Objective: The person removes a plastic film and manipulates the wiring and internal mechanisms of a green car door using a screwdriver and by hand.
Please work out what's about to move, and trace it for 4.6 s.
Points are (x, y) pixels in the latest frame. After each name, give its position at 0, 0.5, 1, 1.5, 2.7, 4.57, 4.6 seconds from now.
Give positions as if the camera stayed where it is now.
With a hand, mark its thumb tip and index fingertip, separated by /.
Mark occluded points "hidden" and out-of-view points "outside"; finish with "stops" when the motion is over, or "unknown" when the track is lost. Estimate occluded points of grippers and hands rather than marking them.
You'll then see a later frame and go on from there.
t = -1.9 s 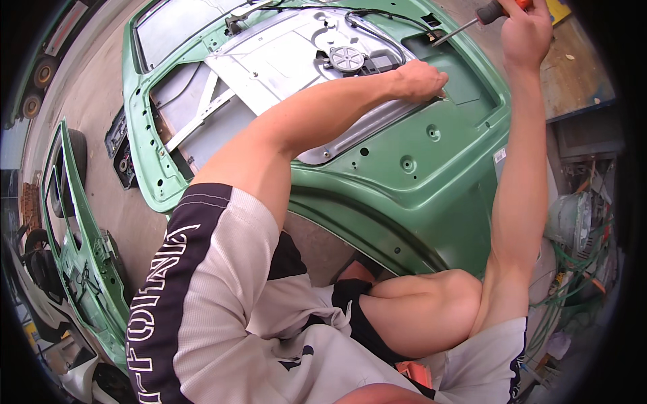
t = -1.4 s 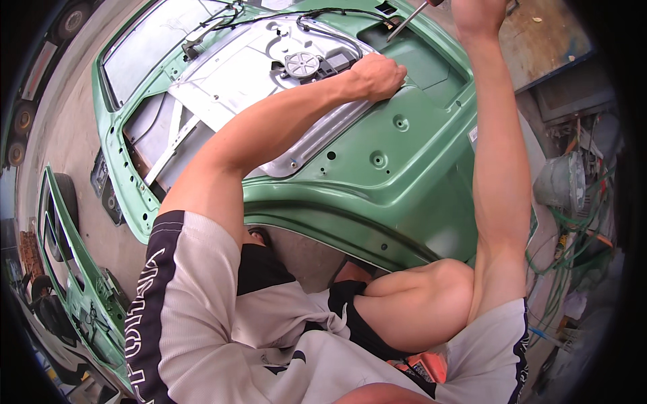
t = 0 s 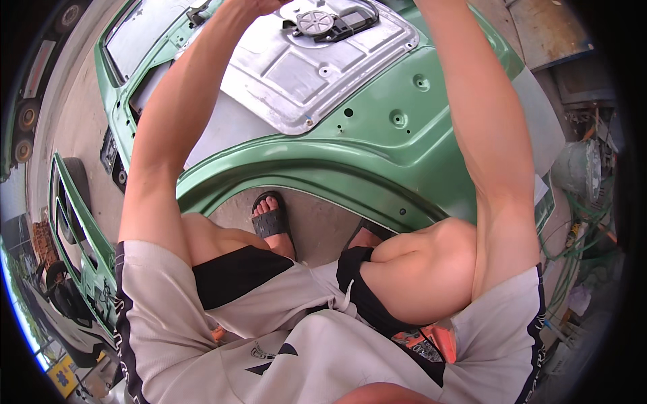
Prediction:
orange and black screwdriver: hidden (175, 74) (249, 21) outside (169, 37) (174, 38) (176, 37)
left hand: outside (140, 80)/(148, 80) outside (193, 19)/(192, 18) (189, 36)/(195, 40) (180, 30)/(187, 29) (178, 29)/(187, 27)

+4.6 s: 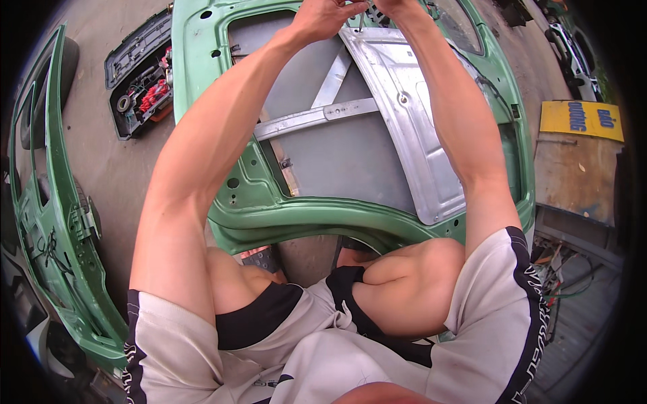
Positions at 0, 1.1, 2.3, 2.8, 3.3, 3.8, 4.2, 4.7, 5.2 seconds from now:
orange and black screwdriver: (361, 14) (360, 16) (357, 12) hidden hidden hidden outside outside (374, 12)
left hand: (365, 7)/(359, 8) (369, 1)/(360, 6) outside outside outside outside (373, 1)/outside (372, 12)/(362, 10) (386, 17)/(374, 21)

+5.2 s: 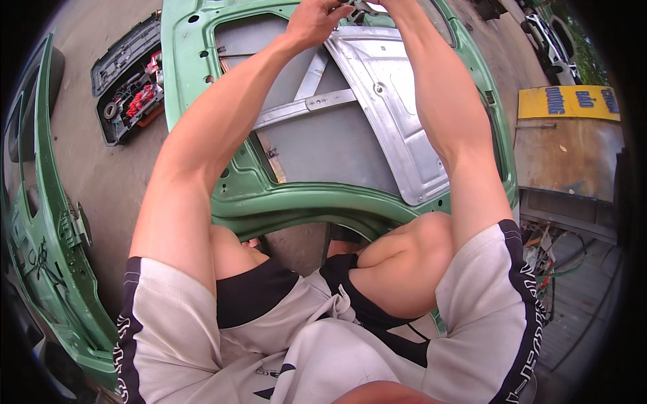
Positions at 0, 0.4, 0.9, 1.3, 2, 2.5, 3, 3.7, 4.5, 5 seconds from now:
orange and black screwdriver: (341, 8) (334, 9) (326, 10) (320, 11) (330, 7) (332, 13) outside outside outside outside
left hand: (352, 12)/(341, 17) (346, 8)/(333, 16) (348, 10)/(343, 14) (322, 9)/(314, 9) (338, 9)/(332, 11) (337, 15)/(328, 16) (339, 16)/(328, 18) (333, 16)/(322, 19) (340, 16)/(327, 19) (342, 4)/outside

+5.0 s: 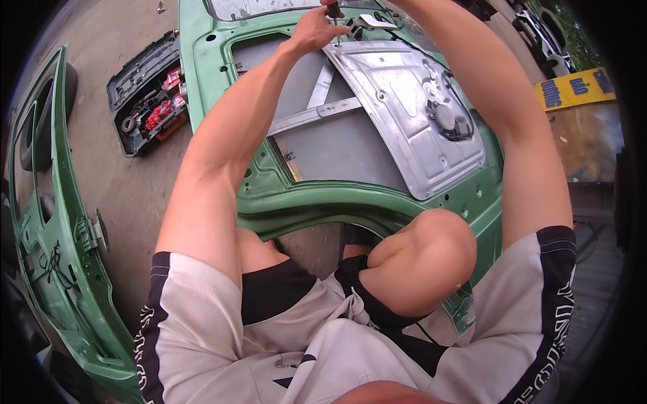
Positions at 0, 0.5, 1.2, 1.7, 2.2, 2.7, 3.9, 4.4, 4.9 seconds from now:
orange and black screwdriver: (334, 12) (346, 13) (340, 10) (350, 14) (348, 13) (344, 6) (335, 12) (341, 34) (334, 16)
left hand: (348, 24)/(338, 19) (359, 16)/(353, 6) (354, 12)/(345, 11) (367, 12)/(358, 9) (367, 12)/(353, 12) (364, 12)/(347, 8) (353, 9)/(347, 8) (353, 29)/(344, 25) (341, 28)/(332, 26)
right hand: outside (337, 6)/outside (344, 1)/outside outside (353, 4)/(355, 1) (338, 1)/outside outside outside outside

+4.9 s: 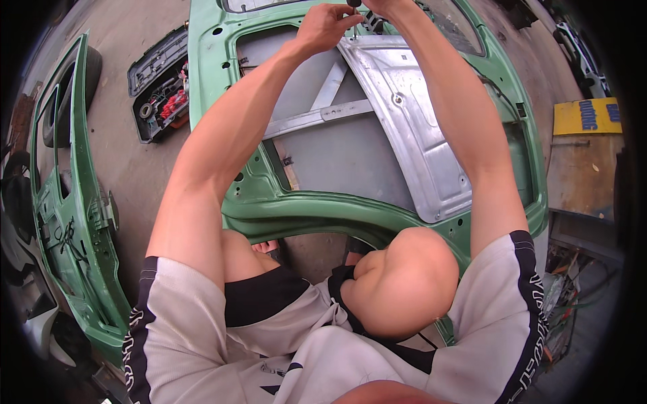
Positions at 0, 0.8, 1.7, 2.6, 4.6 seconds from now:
orange and black screwdriver: (354, 6) (360, 17) (359, 2) (355, 1) (509, 268)
left hand: (364, 19)/(355, 17) (370, 20)/(360, 26) (366, 24)/(355, 30) (363, 42)/(363, 34) (541, 226)/(538, 237)
right hand: outside outside outside outside (550, 250)/(557, 247)

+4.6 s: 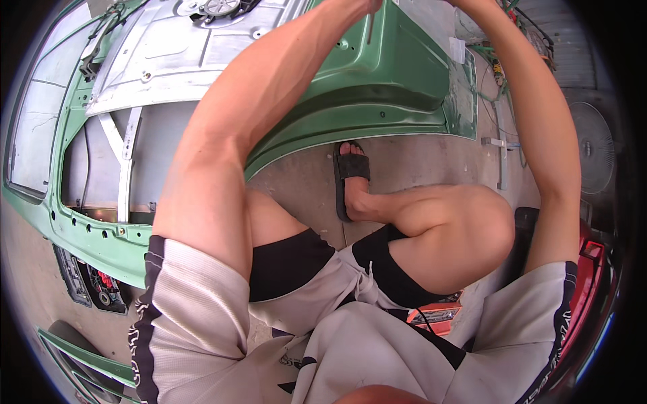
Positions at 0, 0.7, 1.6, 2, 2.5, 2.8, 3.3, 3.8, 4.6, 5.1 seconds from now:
orange and black screwdriver: (371, 22) (159, 73) (262, 88) (237, 78) (222, 71) (220, 72) (237, 48) (240, 47) (260, 21) (285, 32)
open black plastic toolbox: (91, 281) (91, 281) (86, 269) (89, 276) (126, 293) (152, 302) (170, 307) stops
left hand: outside outside (111, 267)/(109, 274) (113, 259)/(113, 269) (171, 288)/(166, 296) (209, 292)/(206, 305) (117, 288)/(125, 280) (104, 293)/(111, 285) (266, 48)/(257, 47) (281, 62)/(265, 67)
right hand: outside (100, 56)/(114, 43) (218, 56)/(228, 54) (204, 39)/(212, 43) (194, 35)/(198, 41) (191, 40)/(194, 46) (212, 11)/(212, 18) (226, 5)/(227, 14) outside outside

